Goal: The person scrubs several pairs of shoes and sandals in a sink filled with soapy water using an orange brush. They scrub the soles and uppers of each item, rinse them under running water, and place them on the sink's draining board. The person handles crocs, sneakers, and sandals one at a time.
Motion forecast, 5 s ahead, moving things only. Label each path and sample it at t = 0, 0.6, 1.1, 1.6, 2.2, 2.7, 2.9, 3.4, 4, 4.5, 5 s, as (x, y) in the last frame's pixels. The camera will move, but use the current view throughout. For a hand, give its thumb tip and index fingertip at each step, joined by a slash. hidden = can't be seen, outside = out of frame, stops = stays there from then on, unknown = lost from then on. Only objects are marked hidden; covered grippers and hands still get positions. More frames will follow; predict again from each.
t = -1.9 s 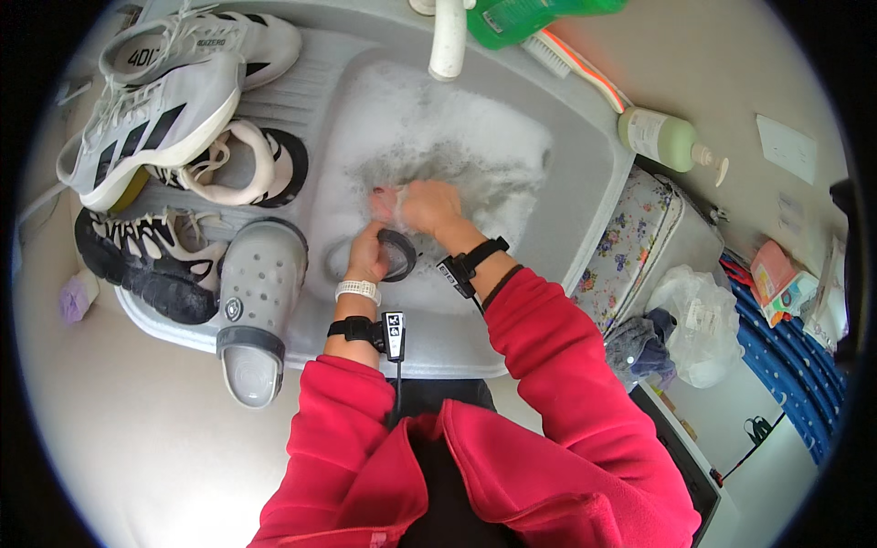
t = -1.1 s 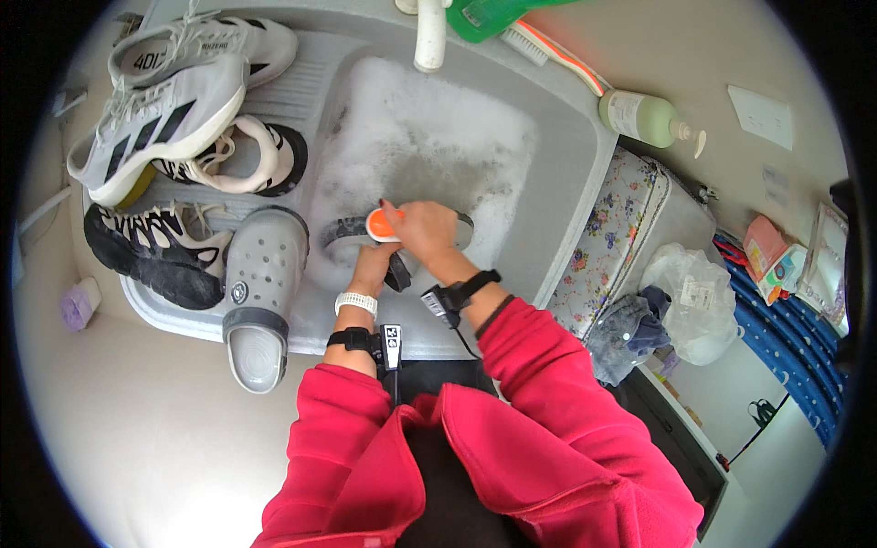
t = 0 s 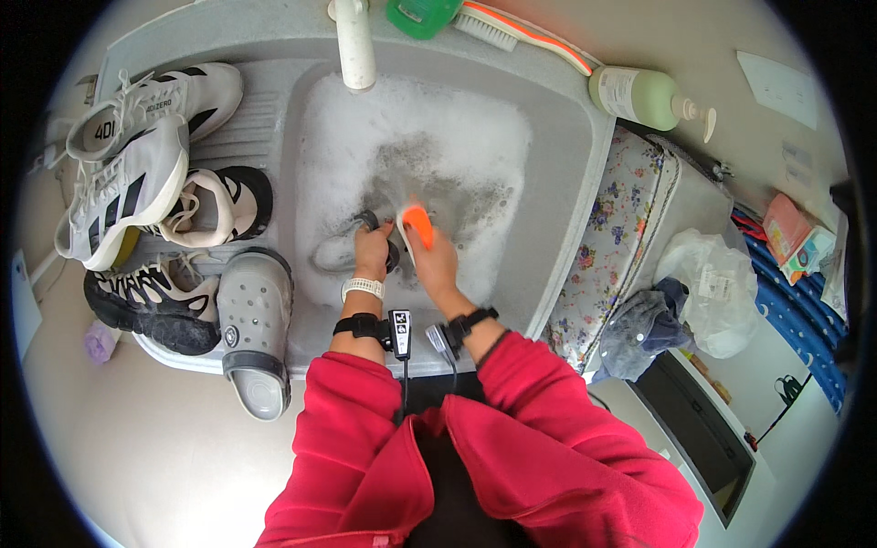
gray croc clog: (388, 247) (390, 247) (393, 244) (396, 243) (396, 240) (386, 244) (384, 244) (375, 232) (378, 237) (376, 235) (368, 234)
orange and white loop-handle scrub brush: (415, 230) (416, 234) (418, 191) (466, 249) (465, 217) (373, 210) (425, 220) (450, 225) (386, 176) (416, 240) (385, 192)
left hand: (389, 219)/(388, 217) (392, 224)/(392, 220) (394, 218)/(393, 215) (394, 218)/(391, 216) (396, 220)/(394, 221) (398, 242)/(397, 243) (395, 244)/(397, 251) (398, 237)/(386, 234) (400, 242)/(391, 236) (394, 249)/(385, 241) (388, 245)/(376, 236)
right hand: (408, 215)/(414, 222) (405, 215)/(410, 213) (409, 205)/(416, 203) (471, 212)/(466, 212) (463, 189)/(466, 203) (362, 214)/(374, 205) (402, 212)/(410, 214) (435, 198)/(428, 199) (381, 168)/(382, 168) (402, 194)/(407, 211) (395, 179)/(394, 196)

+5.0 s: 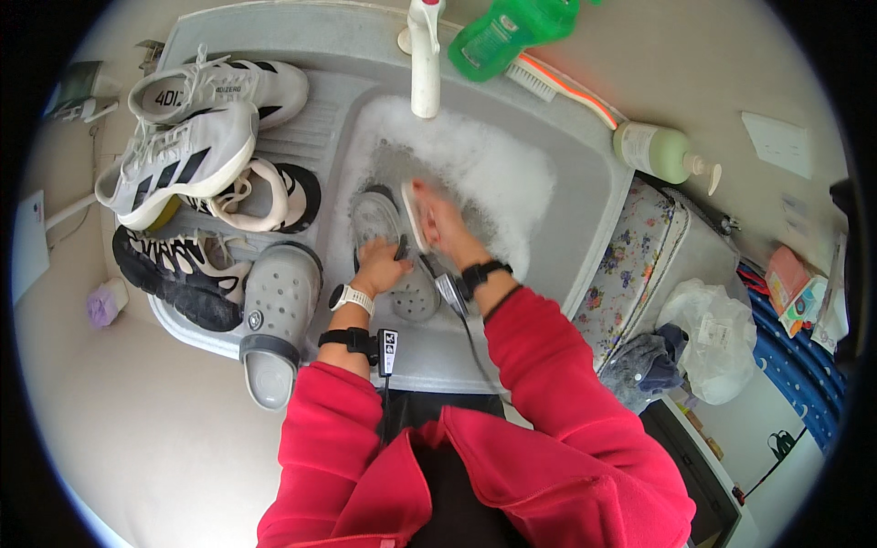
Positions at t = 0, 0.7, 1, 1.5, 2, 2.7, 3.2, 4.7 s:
gray croc clog: (393, 252) (427, 232) (428, 253) (391, 286) (376, 268) (423, 228) (408, 240) (416, 224)
orange and white loop-handle scrub brush: (415, 215) (523, 192) (488, 225) (427, 224) (320, 15) (319, 27) stops
long-handled orange shoe brush: (565, 88) (565, 88) (565, 88) (565, 88) (565, 88) (550, 158) (448, 248) (468, 215)
left hand: (411, 265)/(400, 255) (424, 261)/(424, 256) (451, 298)/(429, 268) (413, 295)/(396, 274) (408, 282)/(389, 263) (403, 273)/(420, 220) (377, 242)/(401, 206) (388, 241)/(388, 210)
right hand: (426, 204)/(423, 220) (518, 190)/(513, 199) (487, 227)/(480, 223) (436, 227)/(432, 213) (319, 56)/(302, 23) (555, 198)/(559, 178) (474, 263)/(469, 253) (461, 222)/(460, 219)

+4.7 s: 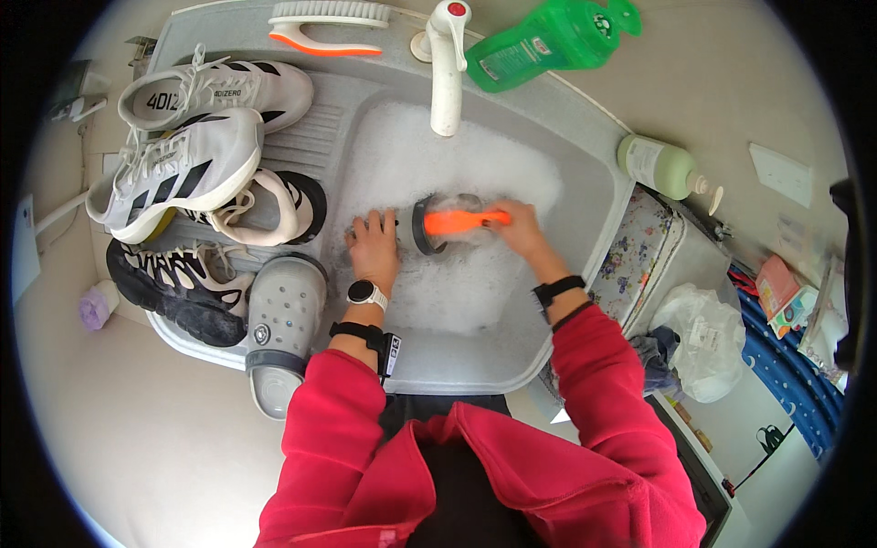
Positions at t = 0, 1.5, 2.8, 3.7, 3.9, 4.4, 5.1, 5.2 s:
long-handled orange shoe brush: (469, 219) (434, 224) (446, 228) (429, 224) (458, 203) (456, 226) (432, 239) (444, 229)
left hand: (387, 244)/(388, 213) (388, 245)/(389, 208) (395, 246)/(393, 208) (392, 271)/(379, 233) stops
right hand: (462, 226)/(460, 222) (451, 227)/(443, 221) (449, 232)/(445, 229) (462, 211)/(451, 206) (477, 205)/(472, 204) (476, 213)/(473, 213) (445, 232)/(439, 227) (451, 227)/(443, 222)

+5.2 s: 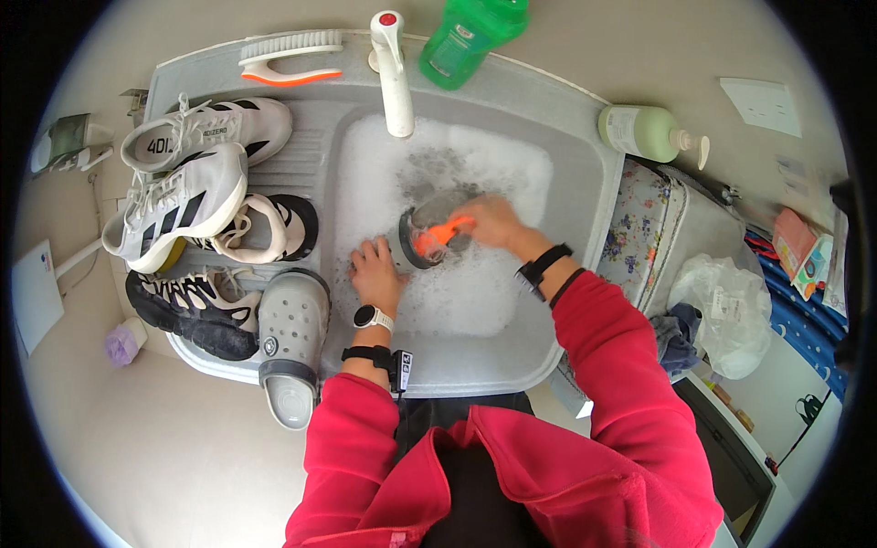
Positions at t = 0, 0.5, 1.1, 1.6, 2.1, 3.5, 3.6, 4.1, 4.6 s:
gray croc clog: (408, 238) (411, 239) (411, 237) (409, 238) (410, 237) (468, 326) (462, 324) (475, 335) (445, 394)
long-handled orange shoe brush: (445, 233) (425, 233) (429, 222) (435, 238) (433, 217) (558, 273) (558, 284) (587, 317) (619, 401)
left hand: (399, 277)/(381, 242) (399, 277)/(383, 243) (402, 277)/(384, 242) (404, 277)/(384, 242) (403, 277)/(383, 241) (460, 353)/(484, 332) (464, 372)/(469, 337) (434, 380)/(389, 322) (409, 376)/(362, 319)
right hand: (452, 231)/(444, 227) (436, 231)/(428, 231) (444, 224)/(434, 221) (447, 231)/(435, 232) (450, 218)/(437, 212) (558, 293)/(541, 283) (555, 298)/(536, 292) (586, 339)/(552, 317) (522, 494)/(568, 377)

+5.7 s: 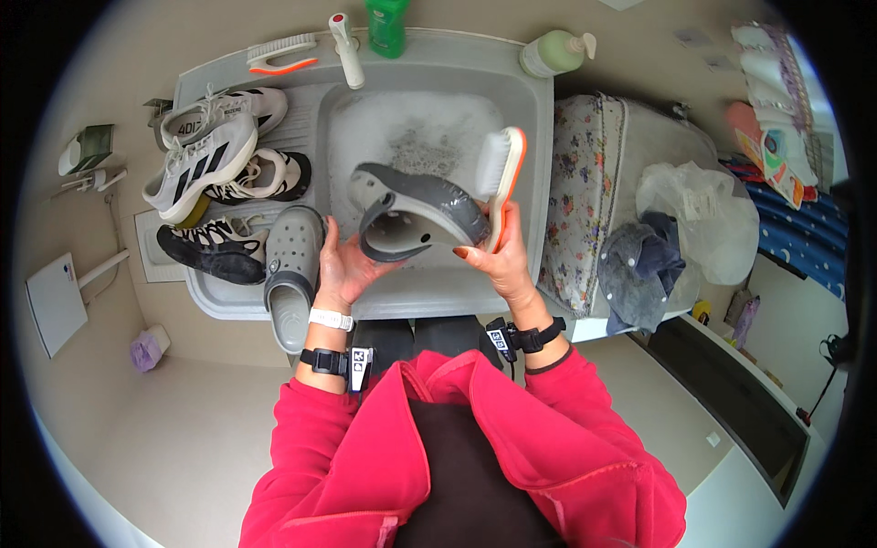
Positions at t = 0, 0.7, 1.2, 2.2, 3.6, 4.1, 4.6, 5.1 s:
gray croc clog: (415, 214) (391, 187) (393, 185) (397, 178) (395, 184) (394, 186) (397, 173) (394, 179)
long-handled orange shoe brush: (500, 185) (443, 223) (429, 214) (423, 208) (433, 216) (425, 216) (424, 206) (421, 210)
left hand: (341, 216)/(381, 218) (388, 187)/(350, 189) (358, 166)/(360, 173) (352, 160)/(362, 166) (353, 166)/(362, 168) (352, 164)/(364, 170) stops
right hand: (457, 249)/(482, 200) (459, 234)/(455, 231) (421, 215)/(419, 211) (425, 209)/(420, 206) (424, 215)/(419, 214) (418, 213)/(418, 201) (426, 208)/(423, 203) (424, 204)/(425, 201)

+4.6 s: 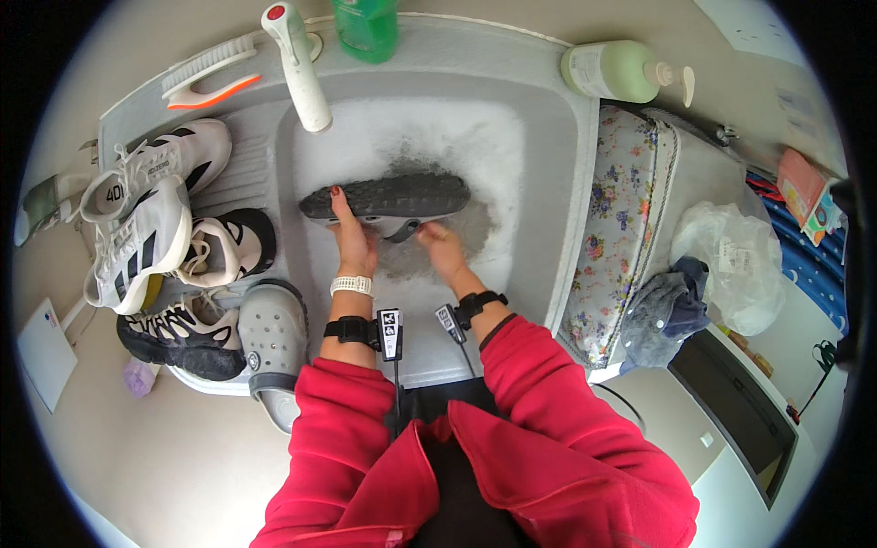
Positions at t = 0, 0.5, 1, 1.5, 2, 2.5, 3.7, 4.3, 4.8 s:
gray croc clog: (386, 203) (384, 211) (384, 213) (384, 211) (386, 200) (388, 198) (436, 259) (337, 295) (200, 307)
long-handled orange shoe brush: (419, 230) (416, 238) (413, 245) hidden hidden hidden hidden (500, 267) (441, 269)
left hand: (331, 191)/(348, 187) (324, 195)/(351, 192) (323, 196)/(345, 192) (321, 191)/(348, 188) (335, 188)/(350, 186) (332, 189)/(345, 183) (306, 238)/(380, 187) (208, 312)/(261, 236) (192, 329)/(159, 303)
right hand: (423, 233)/(419, 226) (421, 230)/(420, 223) (424, 238)/(421, 232) (426, 228)/(426, 223) (426, 223)/(421, 213) (417, 225)/(416, 225) (536, 272)/(529, 261) (519, 280)/(512, 267) (479, 287)/(472, 274)

